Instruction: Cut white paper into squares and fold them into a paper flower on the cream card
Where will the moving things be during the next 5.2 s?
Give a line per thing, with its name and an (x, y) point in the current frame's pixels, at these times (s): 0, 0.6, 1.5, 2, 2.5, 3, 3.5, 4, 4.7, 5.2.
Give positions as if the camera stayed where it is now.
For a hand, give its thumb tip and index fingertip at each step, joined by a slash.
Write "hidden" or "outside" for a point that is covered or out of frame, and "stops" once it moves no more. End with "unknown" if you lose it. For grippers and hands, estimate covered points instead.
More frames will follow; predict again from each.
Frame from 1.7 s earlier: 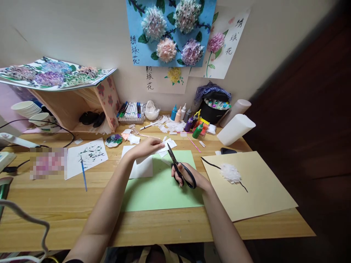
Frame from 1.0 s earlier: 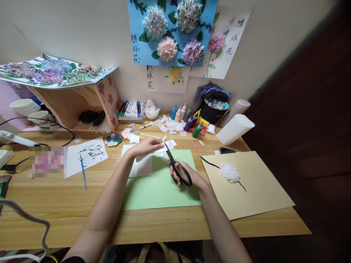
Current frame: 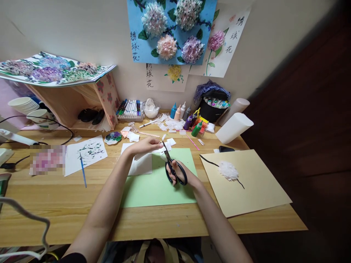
black scissors: (171, 164) (181, 153) (173, 162) (172, 161) (172, 161) (177, 155) (183, 152) (176, 156) (170, 162) (169, 162)
small white paper strip: (162, 144) (170, 152) (163, 140) (163, 140) (164, 140) (167, 152) (167, 148) (159, 134) (161, 141) (161, 142)
left hand: (165, 146)/(155, 150) (174, 151)/(166, 157) (166, 143)/(159, 146) (165, 142)/(158, 147) (166, 144)/(159, 148) (170, 156)/(161, 158) (169, 152)/(163, 154) (158, 136)/(153, 141) (167, 142)/(161, 146) (167, 144)/(160, 147)
right hand: (173, 160)/(169, 173) (174, 152)/(174, 158) (174, 160)/(169, 170) (170, 160)/(168, 170) (166, 159)/(167, 168) (176, 149)/(170, 162) (175, 150)/(174, 154) (179, 150)/(166, 163) (171, 158)/(165, 170) (169, 159)/(165, 171)

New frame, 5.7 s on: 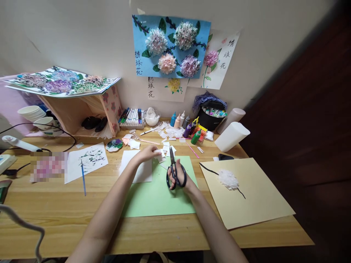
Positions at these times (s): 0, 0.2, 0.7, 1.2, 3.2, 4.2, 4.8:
black scissors: (174, 167) (183, 162) (187, 160) (180, 165) (184, 163) (181, 160) (181, 160)
white paper sheet: (140, 169) (140, 169) (140, 169) (140, 169) (158, 175) (165, 168) (165, 167)
left hand: (164, 154)/(157, 155) (165, 160)/(160, 149) (149, 145)/(145, 141) (129, 167)/(123, 164) (160, 165)/(160, 168) (153, 161)/(155, 161) (154, 158)/(156, 156)
right hand: (178, 158)/(168, 174) (191, 153)/(177, 168) (194, 151)/(181, 166) (175, 163)/(178, 169) (183, 159)/(184, 158) (186, 167)/(177, 166) (185, 165)/(179, 165)

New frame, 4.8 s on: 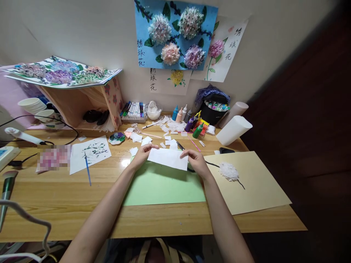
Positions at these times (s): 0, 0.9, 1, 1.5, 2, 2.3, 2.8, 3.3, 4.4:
black scissors: (184, 150) (184, 150) (184, 150) (187, 155) (182, 152) (164, 168) (163, 168) (165, 167) (167, 164)
white paper sheet: (168, 159) (169, 159) (168, 160) (162, 150) (143, 140) (137, 139) (139, 140) (143, 140) (148, 143)
left hand: (157, 150)/(159, 148) (160, 154)/(159, 142) (160, 150)/(159, 141) (165, 150)/(163, 149) (143, 139)/(144, 146) (137, 138)/(139, 146) (138, 139)/(140, 146) (142, 139)/(145, 147) (148, 141)/(149, 148)
right hand: (187, 157)/(181, 157) (182, 154)/(179, 153) (176, 159)/(175, 159) (187, 156)/(190, 155) (182, 154)/(179, 159) (180, 156)/(162, 176) (176, 155)/(159, 175) (177, 154)/(165, 172) (179, 153)/(167, 170)

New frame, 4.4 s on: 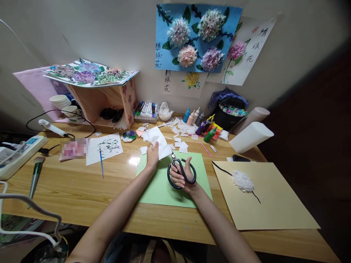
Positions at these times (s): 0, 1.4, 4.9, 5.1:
black scissors: (178, 165) (191, 158) (205, 155) (203, 156)
white paper sheet: (158, 142) (176, 148) (178, 161) (177, 161)
left hand: (158, 140)/(159, 148) (178, 146)/(177, 154) unknown
right hand: (189, 156)/(177, 171) (203, 151)/(187, 163) (188, 155)/(195, 157) (187, 155)/(195, 156)

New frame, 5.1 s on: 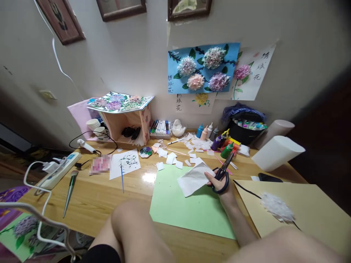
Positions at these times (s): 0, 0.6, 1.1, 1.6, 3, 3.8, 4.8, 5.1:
black scissors: (222, 173) (221, 173) (222, 168) (224, 167) (198, 181) (199, 180) (197, 180) (195, 182)
white paper sheet: (195, 178) (194, 180) (198, 177) (194, 157) (190, 147) (193, 148) (192, 150) (188, 155)
right hand: (205, 172)/(213, 173) (203, 174)/(212, 173) (206, 170)/(213, 171) (220, 163)/(212, 170) (198, 177)/(192, 187) (196, 176)/(194, 185) (195, 178)/(193, 186) (195, 180)/(191, 188)

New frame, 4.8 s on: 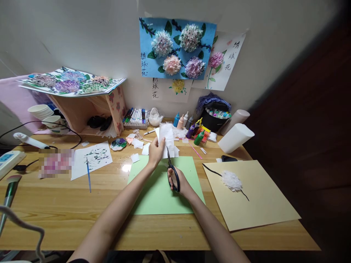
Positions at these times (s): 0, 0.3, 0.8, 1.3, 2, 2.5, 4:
white paper sheet: (167, 140) (163, 145) (164, 147) (169, 149) (169, 150) (172, 153) (169, 156)
left hand: (164, 138)/(165, 141) (158, 137)/(159, 140) (159, 138)/(158, 145) (164, 140)/(163, 147) (166, 141)/(165, 147) (170, 143)/(170, 147) (165, 141)/(167, 147)
right hand: (168, 168)/(167, 175) (168, 170)/(165, 178) (167, 168)/(165, 176) (170, 167)/(166, 175) (171, 166)/(168, 174) (178, 164)/(169, 174) (170, 168)/(167, 175)

